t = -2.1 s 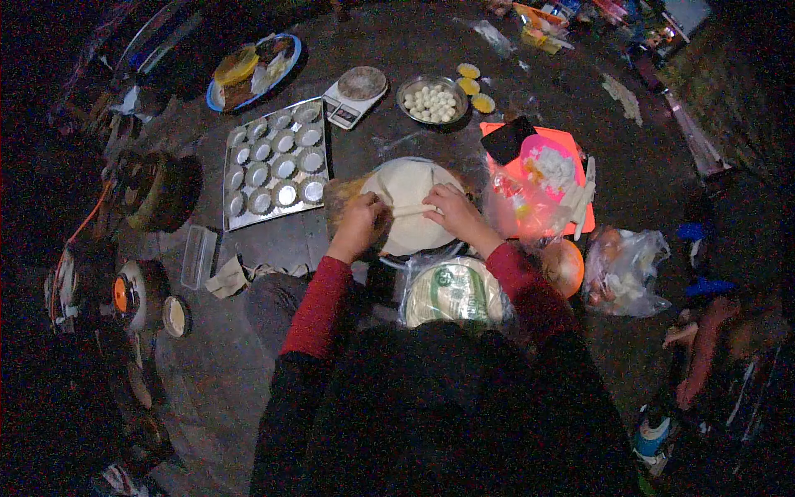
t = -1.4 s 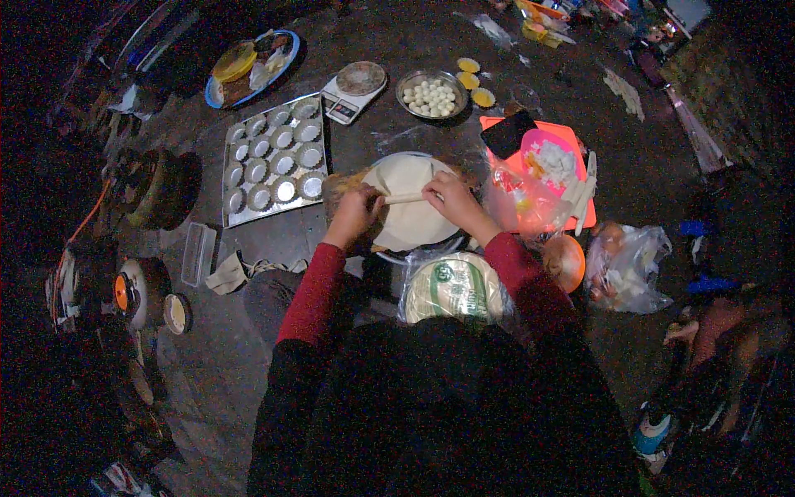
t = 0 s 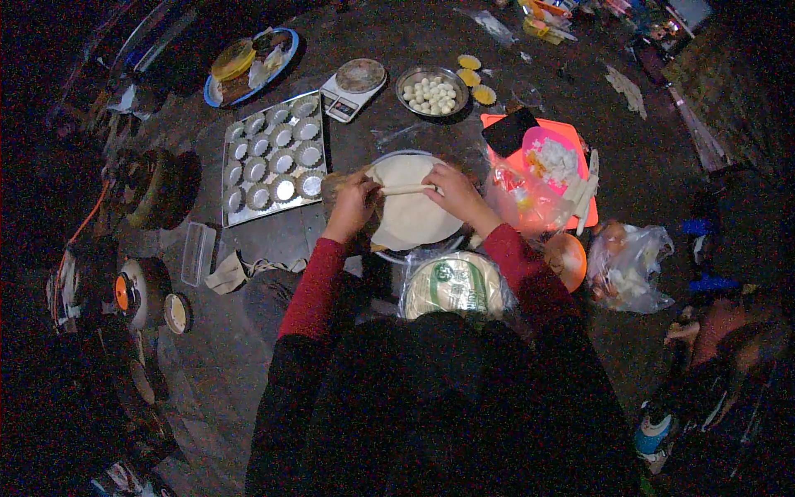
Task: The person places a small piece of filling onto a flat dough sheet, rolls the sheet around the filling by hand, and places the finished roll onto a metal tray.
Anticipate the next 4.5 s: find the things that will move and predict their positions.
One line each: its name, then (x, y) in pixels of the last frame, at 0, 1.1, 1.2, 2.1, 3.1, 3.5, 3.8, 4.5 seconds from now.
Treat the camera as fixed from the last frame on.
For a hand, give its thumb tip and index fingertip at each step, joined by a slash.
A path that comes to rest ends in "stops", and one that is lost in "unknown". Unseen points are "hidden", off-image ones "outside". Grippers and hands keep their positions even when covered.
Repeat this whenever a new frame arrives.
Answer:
rolled dough wrapper with filling: (404, 189) (405, 201) (403, 201) (406, 208) (402, 200) (402, 202) (403, 205) (407, 208)
left hand: (380, 195)/(378, 188) (384, 201)/(377, 197) (383, 206)/(377, 199) (386, 211)/(384, 205) (383, 198)/(379, 193) (384, 208)/(380, 198) (384, 211)/(382, 196) (417, 239)/(414, 208)
right hand: (425, 191)/(427, 184) (426, 199)/(425, 192) (425, 202)/(423, 194) (426, 215)/(429, 205) (422, 204)/(421, 198) (421, 206)/(421, 199) (419, 211)/(421, 205) (418, 212)/(421, 212)

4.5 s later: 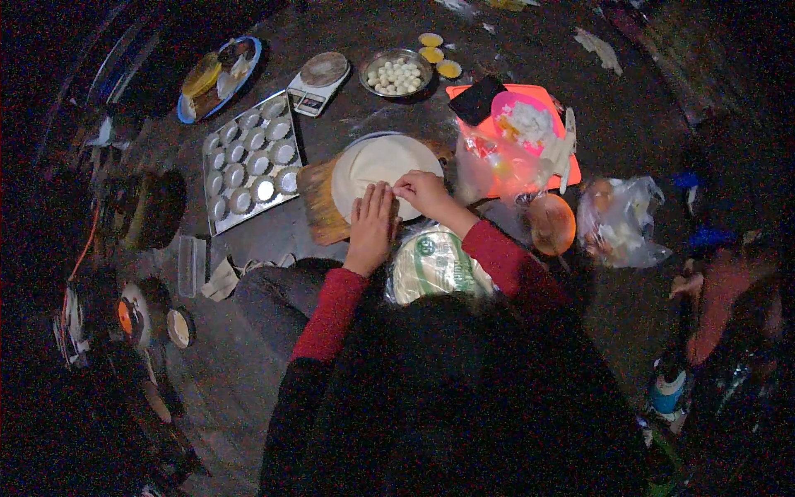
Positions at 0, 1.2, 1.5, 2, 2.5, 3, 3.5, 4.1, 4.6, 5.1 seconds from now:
metal spoon: hidden (543, 231) (549, 229) (543, 235) (555, 234) (558, 236) (549, 231) (553, 232) (542, 235) (561, 237)
right hand: (394, 191)/(398, 191) (546, 239)/(549, 241) (556, 240)/(556, 240) (554, 239)/(556, 241) (571, 252)/(564, 249) (567, 249)/(571, 248) (560, 232)/(562, 231) (563, 234)/(564, 235) (550, 240)/(551, 238) (573, 251)/(567, 249)

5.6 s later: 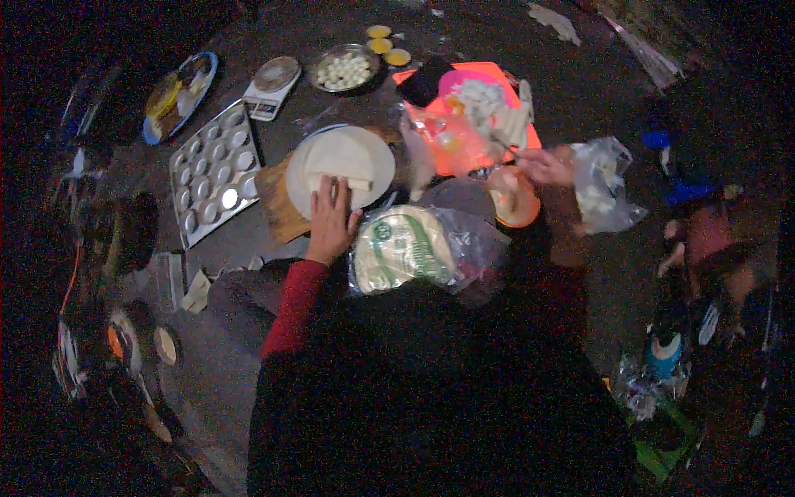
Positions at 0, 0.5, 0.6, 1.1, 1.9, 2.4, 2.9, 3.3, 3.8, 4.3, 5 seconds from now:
metal spoon: (507, 149) (359, 169) (360, 169) (354, 165) (369, 172) (350, 165) (381, 172) (367, 167) (386, 166) (345, 162) (375, 173)
right hand: (533, 168)/(516, 158) (370, 171)/(369, 166) (372, 171)/(373, 168) (366, 165)/(366, 159) (384, 171)/(384, 165) (366, 164)/(367, 158) (400, 173)/(399, 167) (383, 166)/(383, 158) (401, 165)/(399, 158) (359, 163)/(357, 155) (389, 176)/(388, 169)

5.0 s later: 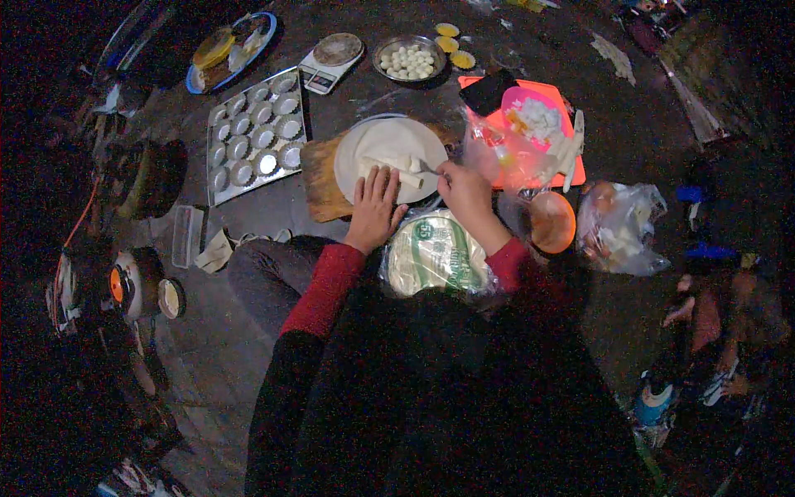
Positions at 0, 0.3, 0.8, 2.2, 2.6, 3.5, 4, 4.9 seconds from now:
rolled dough wrapper with filling: hidden hidden (390, 172) (392, 166) (388, 164) (395, 144) (409, 156) (573, 171)
metal spoon: (429, 170) (437, 173) (537, 199) hidden hidden hidden hidden hidden
right hand: (443, 176)/(443, 169) (451, 182)/(453, 174) (579, 235)/(580, 230) (410, 174)/(411, 172) (403, 174)/(402, 167) (403, 153)/(404, 149) (412, 161)/(411, 155) (567, 162)/(570, 158)

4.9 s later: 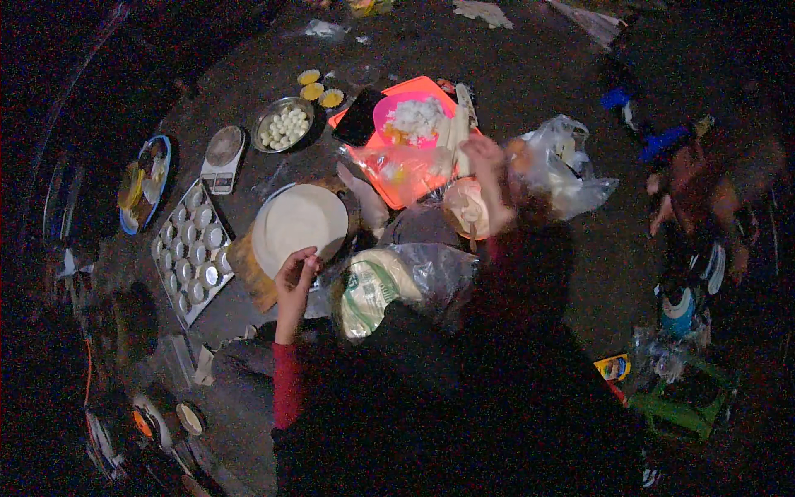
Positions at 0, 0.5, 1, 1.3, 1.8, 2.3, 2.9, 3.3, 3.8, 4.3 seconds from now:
rolled dough wrapper with filling: (462, 152) (443, 138) (453, 135) stops
flat round dough sheet: (302, 225) (302, 225) (293, 232) (297, 233) (305, 229) (296, 241) stops
left hand: (312, 260)/(315, 252) (305, 276)/(301, 264) (316, 264)/(313, 253) (296, 259)/(284, 244) (269, 250)/(254, 234) (270, 272)/(255, 258) (273, 270)/(261, 257) (274, 272)/(260, 259) (271, 271)/(255, 259) (271, 263)/(257, 252)
right hand: (453, 146)/(456, 139) (439, 130)/(453, 122) (334, 245)/(323, 232) (337, 239)/(329, 233) (444, 176)/(443, 175) (409, 176)/(415, 172) (379, 165)/(379, 159) (378, 163)/(377, 159) (398, 160)/(396, 155) (310, 253)/(303, 249)

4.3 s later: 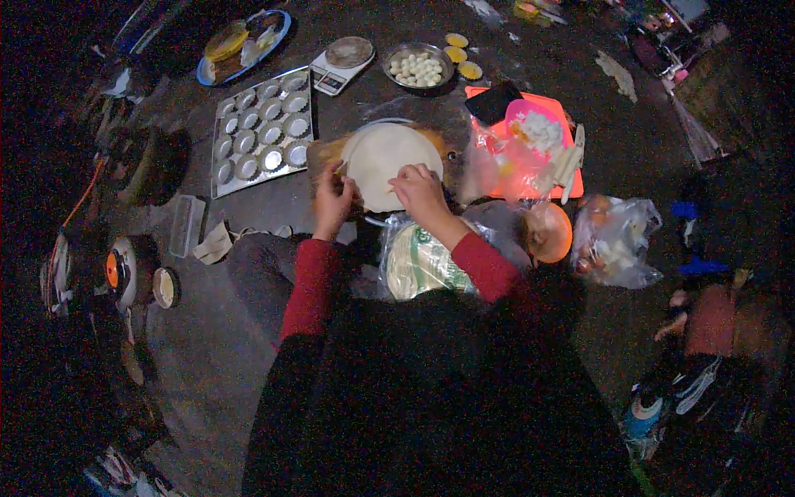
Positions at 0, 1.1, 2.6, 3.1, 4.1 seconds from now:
left hand: (348, 179)/(339, 162) (344, 178)/(335, 162) (371, 196)/(371, 186) (374, 202)/(375, 190) (377, 195)/(378, 185)
right hand: (396, 190)/(392, 182) (502, 184)/(507, 179) (496, 156)/(493, 149) (491, 155)/(491, 148) (492, 145)/(494, 145)

